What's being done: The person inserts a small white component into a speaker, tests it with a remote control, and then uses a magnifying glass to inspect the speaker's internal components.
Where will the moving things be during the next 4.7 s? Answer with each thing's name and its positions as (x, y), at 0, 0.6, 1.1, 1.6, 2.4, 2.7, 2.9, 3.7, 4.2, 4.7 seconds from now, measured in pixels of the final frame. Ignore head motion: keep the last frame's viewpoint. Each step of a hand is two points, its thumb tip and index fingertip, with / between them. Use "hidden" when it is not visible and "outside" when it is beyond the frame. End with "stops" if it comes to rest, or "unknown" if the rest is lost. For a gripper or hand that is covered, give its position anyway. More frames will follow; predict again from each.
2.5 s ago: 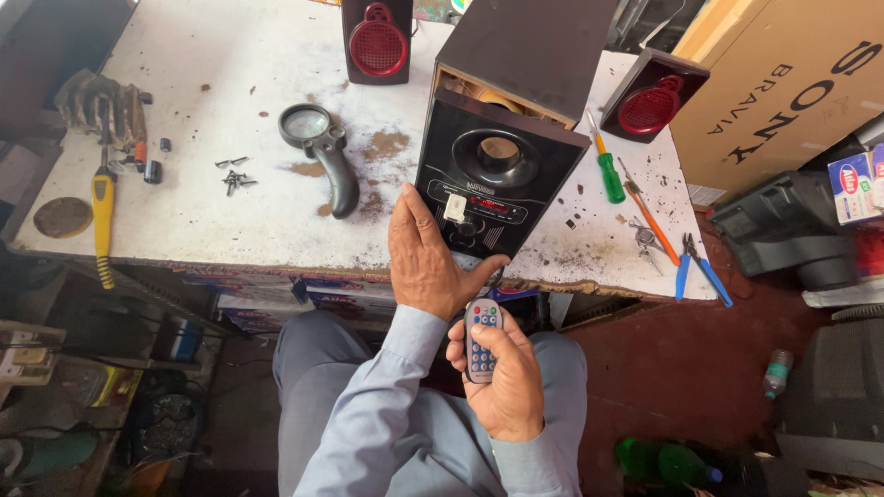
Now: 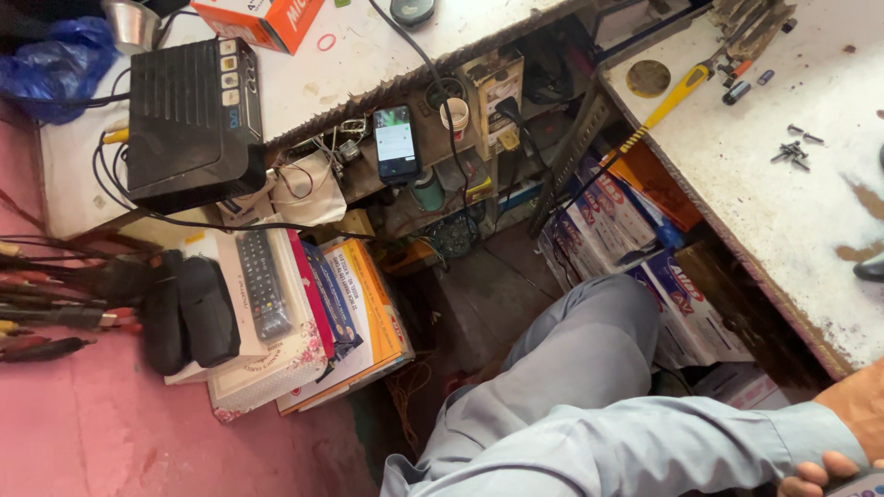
gray remote control: (859, 487) outside outside outside outside outside outside outside outside outside
right hand: outside/(873, 446) outside outside outside/(844, 470) outside outside outside outside outside outside

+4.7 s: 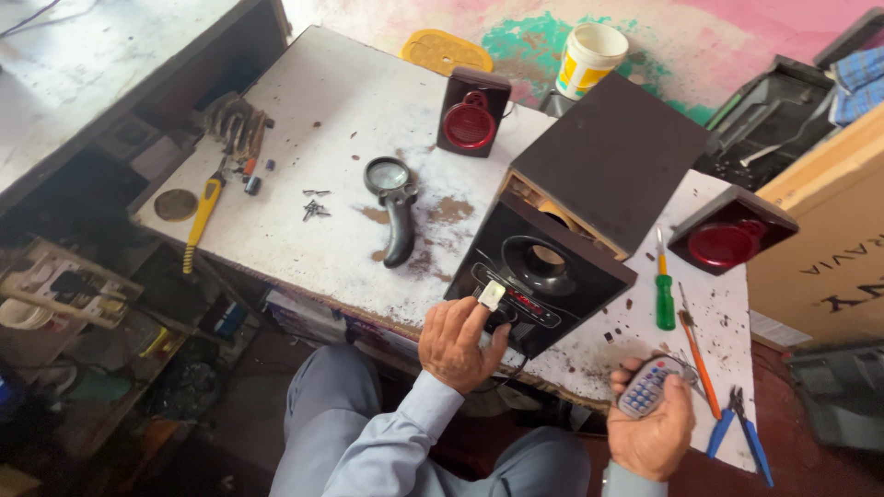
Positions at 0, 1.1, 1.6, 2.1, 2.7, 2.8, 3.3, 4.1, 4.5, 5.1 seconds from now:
gray remote control: (649, 388) (649, 383) (683, 382) (661, 371) (650, 388) stops
black magnifying glass: (396, 204) (396, 204) (396, 204) (407, 194) (413, 227) (420, 243) (448, 370) (458, 411) (460, 411) (408, 406)
left hand: (504, 322)/(486, 301) (494, 323)/(485, 296) (421, 299)/(411, 275) (421, 205)/(356, 171) (415, 243)/(361, 183) (420, 264)/(370, 197) (420, 389)/(419, 325) (413, 351)/(430, 357) (432, 380)/(438, 362) (401, 383)/(435, 352)
right hand: (677, 379)/(655, 356) (680, 380)/(667, 362) (658, 373)/(715, 370) (654, 373)/(701, 375) (665, 392)/(685, 384) (594, 392)/(607, 376) (457, 359)/(444, 343) (490, 381)/(480, 364) (469, 388)/(473, 363) (378, 434)/(387, 416)

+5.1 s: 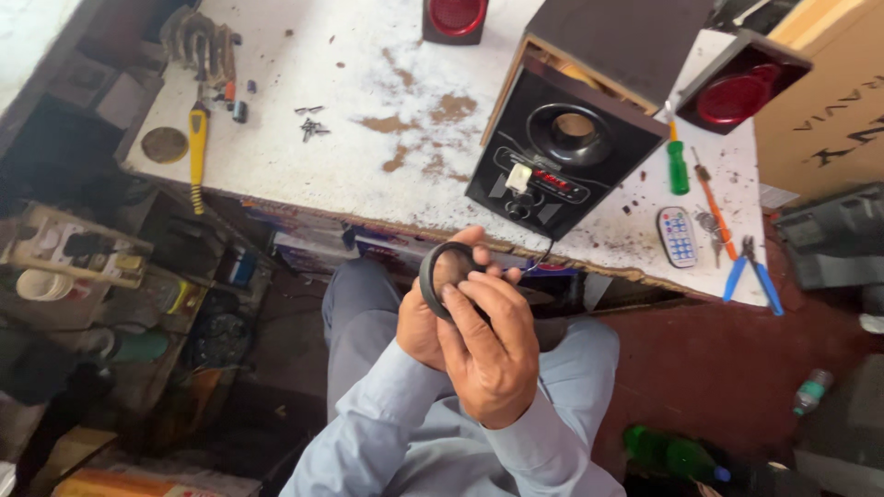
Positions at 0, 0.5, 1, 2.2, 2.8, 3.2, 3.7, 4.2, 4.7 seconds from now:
black magnifying glass: (453, 294) (447, 306) (487, 329) (491, 364) (497, 372) stops
left hand: (450, 265)/(476, 233) (436, 265)/(471, 242) (416, 261)/(510, 257) (466, 304)/(500, 293) (483, 316)/(499, 307) (491, 317)/(505, 312) (489, 317)/(503, 311) (501, 326)/(514, 320) (488, 344)/(502, 318)
right hand: (445, 307)/(455, 284) (439, 337)/(445, 304) (512, 388)/(536, 342) (553, 374)/(557, 350) (516, 333)/(512, 317) (519, 330)/(516, 326) (536, 328)/(518, 320) (527, 337)/(522, 329) (528, 330)/(520, 324)

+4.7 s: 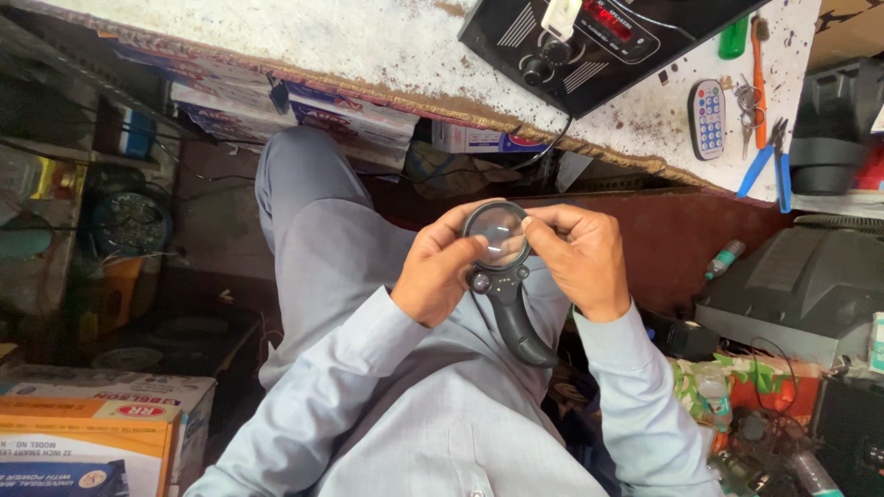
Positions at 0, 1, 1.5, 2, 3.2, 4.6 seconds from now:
black magnifying glass: (501, 279) (491, 293) (505, 296) (512, 302) (515, 308) (511, 274)
left hand: (480, 241)/(497, 209) (461, 269)/(465, 236) (468, 267)/(480, 232) (475, 256)/(493, 243) (490, 275)/(502, 257) (491, 267)/(501, 248)
right hand: (529, 223)/(518, 215) (502, 266)/(485, 254) (521, 278)/(499, 256) (527, 280)/(502, 260) (528, 289)/(505, 268) (513, 269)/(516, 246)

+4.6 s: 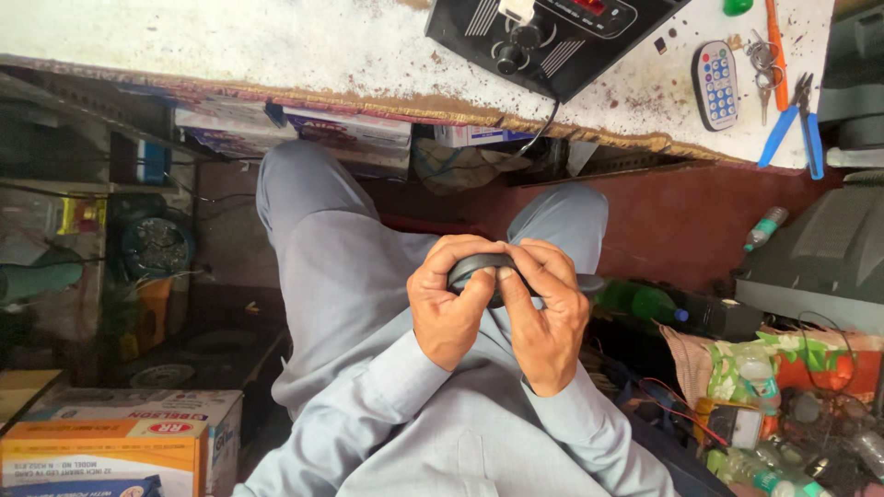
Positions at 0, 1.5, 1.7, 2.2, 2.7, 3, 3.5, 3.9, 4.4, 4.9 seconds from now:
black magnifying glass: (506, 276) (509, 305) (510, 307) (510, 307) (512, 303) (512, 301) (505, 301) (502, 298) (472, 307) (483, 309)
left hand: (485, 270)/(494, 250) (494, 266)/(501, 245) (493, 268)/(499, 242) (492, 271)/(495, 248) (484, 267)/(501, 251) (466, 254)/(497, 249) (465, 251)/(498, 246) (473, 256)/(495, 241) (437, 240)/(497, 239) (428, 234)/(503, 239)
right hand: (507, 271)/(509, 247) (526, 271)/(522, 257) (527, 271)/(523, 256) (530, 272)/(526, 257) (535, 269)/(533, 252) (539, 268)/(535, 252) (530, 271)/(531, 251) (519, 280)/(527, 258) (457, 318)/(472, 299) (486, 320)/(506, 290)

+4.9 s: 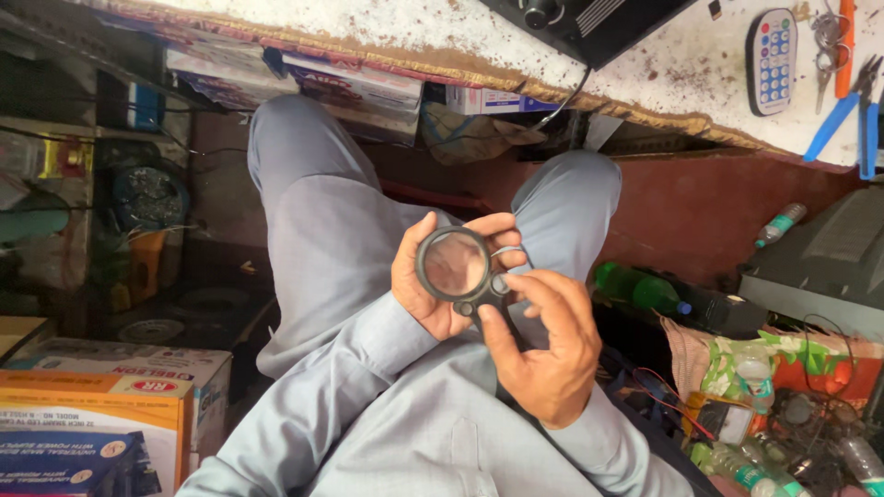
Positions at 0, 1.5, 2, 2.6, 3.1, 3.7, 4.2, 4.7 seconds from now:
left hand: (428, 210)/(509, 220) (460, 231)/(478, 241) (466, 236)/(480, 249) (462, 239)/(473, 248) (462, 242)/(473, 247) (462, 246)/(487, 256) (466, 242)/(484, 253) (467, 237)/(477, 254)
right hand: (484, 308)/(509, 278) (509, 281)/(494, 266) (516, 284)/(501, 269) (512, 288)/(497, 271) (520, 281)/(502, 270) (499, 308)/(497, 290) (513, 294)/(505, 276) (524, 277)/(506, 266)

